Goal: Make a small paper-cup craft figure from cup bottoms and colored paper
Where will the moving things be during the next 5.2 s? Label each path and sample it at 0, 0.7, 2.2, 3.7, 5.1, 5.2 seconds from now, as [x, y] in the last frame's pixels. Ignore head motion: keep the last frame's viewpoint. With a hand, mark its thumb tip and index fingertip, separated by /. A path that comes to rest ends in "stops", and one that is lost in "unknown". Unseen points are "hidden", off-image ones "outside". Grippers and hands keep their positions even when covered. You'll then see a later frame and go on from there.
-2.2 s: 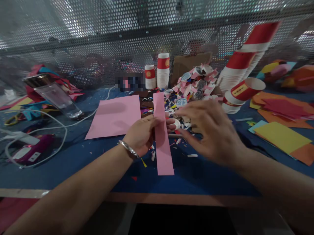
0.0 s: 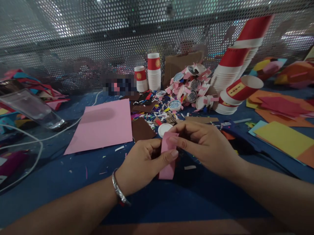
pink paper strip: [169, 154] [167, 158] [167, 161] [166, 144] [170, 151] [170, 152]
left hand: [179, 154]/[175, 160] [182, 155]/[178, 160] [181, 161]/[166, 175] [175, 151]/[178, 152] [174, 158]/[178, 164] [176, 160]/[177, 166]
right hand: [169, 141]/[168, 138] [171, 139]/[168, 139] [173, 137]/[170, 139] [172, 142]/[175, 143] [169, 145]/[170, 144] [170, 144]/[171, 147]

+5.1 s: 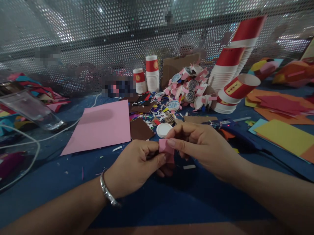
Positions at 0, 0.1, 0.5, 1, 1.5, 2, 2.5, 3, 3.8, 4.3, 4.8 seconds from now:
pink paper strip: [167, 149] [167, 151] [168, 155] [168, 159] [166, 160] [159, 142] [162, 139] [163, 138] [163, 143] [163, 147] [161, 144]
left hand: [171, 157]/[176, 163] [174, 159]/[175, 165] [182, 167]/[175, 171] [171, 153]/[166, 161] [168, 145]/[164, 155] [164, 133]/[162, 137] [161, 134]/[169, 134] [168, 140]/[169, 134] [169, 142]/[166, 138] [165, 146]/[167, 145] [173, 151]/[166, 145]
right hand: [166, 142]/[167, 142] [167, 142]/[168, 145] [165, 145]/[168, 149] [165, 146]/[169, 149] [165, 147]/[169, 150] [173, 148]/[165, 145] [170, 142]/[170, 145] [166, 144]/[169, 146] [167, 141]/[170, 144] [167, 147]/[168, 150] [166, 142]/[169, 146]

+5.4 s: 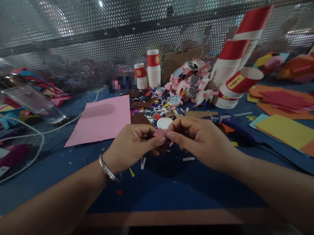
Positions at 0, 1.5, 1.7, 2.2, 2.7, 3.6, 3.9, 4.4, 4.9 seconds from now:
pink paper strip: [160, 134] [160, 127] [158, 127] [160, 124] [155, 119] [154, 123] [154, 122] [151, 120] [150, 120]
small dark thread snips: hidden hidden [206, 147] [206, 147] [188, 137] [161, 122] [165, 115] [170, 123] [172, 124]
left hand: [170, 139]/[167, 143] [166, 128]/[161, 128] [163, 128]/[161, 128] [162, 126]/[160, 124] [157, 122]/[157, 121] [157, 126]/[156, 125] [154, 126]/[153, 124] [149, 123]/[151, 120] [148, 123]/[150, 120]
right hand: [166, 135]/[169, 139] [170, 128]/[171, 128] [175, 120]/[176, 122] [181, 126]/[183, 128] unknown

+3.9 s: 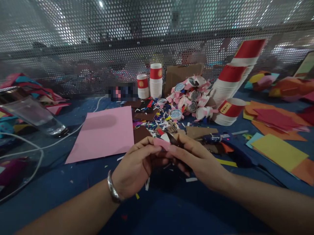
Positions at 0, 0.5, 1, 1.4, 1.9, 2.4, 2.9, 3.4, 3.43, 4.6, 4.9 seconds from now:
pink paper strip: [161, 144] [157, 140] [156, 140] [156, 139] [156, 138] [156, 138] [159, 141] [164, 145] [164, 145] [164, 150] [165, 152]
small dark thread snips: [174, 140] [178, 148] [180, 150] [180, 149] [180, 149] [180, 148] [182, 148] [182, 149] [182, 149] [182, 155] [181, 157]
left hand: [161, 147]/[161, 147] [155, 142]/[158, 141] [154, 141]/[157, 141] [154, 140]/[156, 140] [153, 141]/[156, 141] [154, 141]/[156, 139] [156, 141]/[158, 141] [160, 143]/[165, 145] [160, 143]/[166, 145] [158, 149]/[165, 151] [158, 152]/[166, 153]
right hand: [167, 144]/[168, 151] [178, 140]/[176, 159] [176, 142]/[178, 161] [176, 141]/[178, 161] [177, 140]/[173, 157] [175, 140]/[173, 157] [176, 140]/[177, 160] [177, 140]/[173, 160] [178, 141]/[174, 160] [177, 148]/[178, 164] [176, 150]/[177, 165]

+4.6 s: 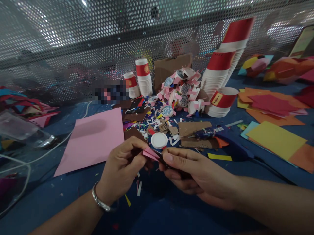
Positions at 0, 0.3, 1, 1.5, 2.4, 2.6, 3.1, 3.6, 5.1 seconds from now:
pink paper strip: [151, 154] [152, 157] [153, 156] [153, 157] [144, 144] [146, 145] [151, 151] [153, 152] [155, 156]
small dark thread snips: [166, 161] [165, 163] [164, 163] [163, 160] [160, 154] [160, 154] [163, 157] stops
left hand: [145, 153]/[152, 155] [146, 157]/[152, 159] [146, 156]/[151, 158] [145, 158]/[151, 159] [142, 145]/[146, 149] [143, 145]/[147, 149] [144, 147]/[150, 151] [146, 150]/[152, 153] [148, 154]/[154, 158]

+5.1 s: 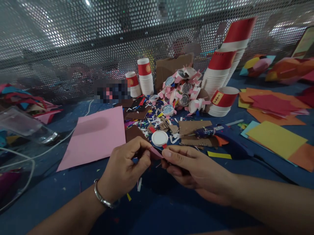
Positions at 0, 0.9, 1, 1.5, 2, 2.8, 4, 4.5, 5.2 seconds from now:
pink paper strip: [156, 152] [154, 147] [153, 149] [157, 155] [158, 153] [153, 150] [162, 157] [161, 158] [162, 161]
small dark thread snips: [163, 154] [172, 144] [171, 145] [170, 152] [170, 151] [173, 151] [171, 142] [171, 144] [170, 145]
left hand: [149, 150]/[154, 154] [152, 144]/[154, 150] [153, 146]/[155, 152] [156, 152]/[161, 158] [156, 150]/[159, 156] [153, 152]/[153, 154] unknown
right hand: [161, 148]/[165, 166] [161, 151]/[168, 154] [159, 159]/[166, 154] [157, 165]/[161, 160] [159, 165]/[170, 160] [163, 156]/[164, 153] [160, 155]/[168, 157] [159, 156]/[168, 157] [160, 155]/[165, 161]

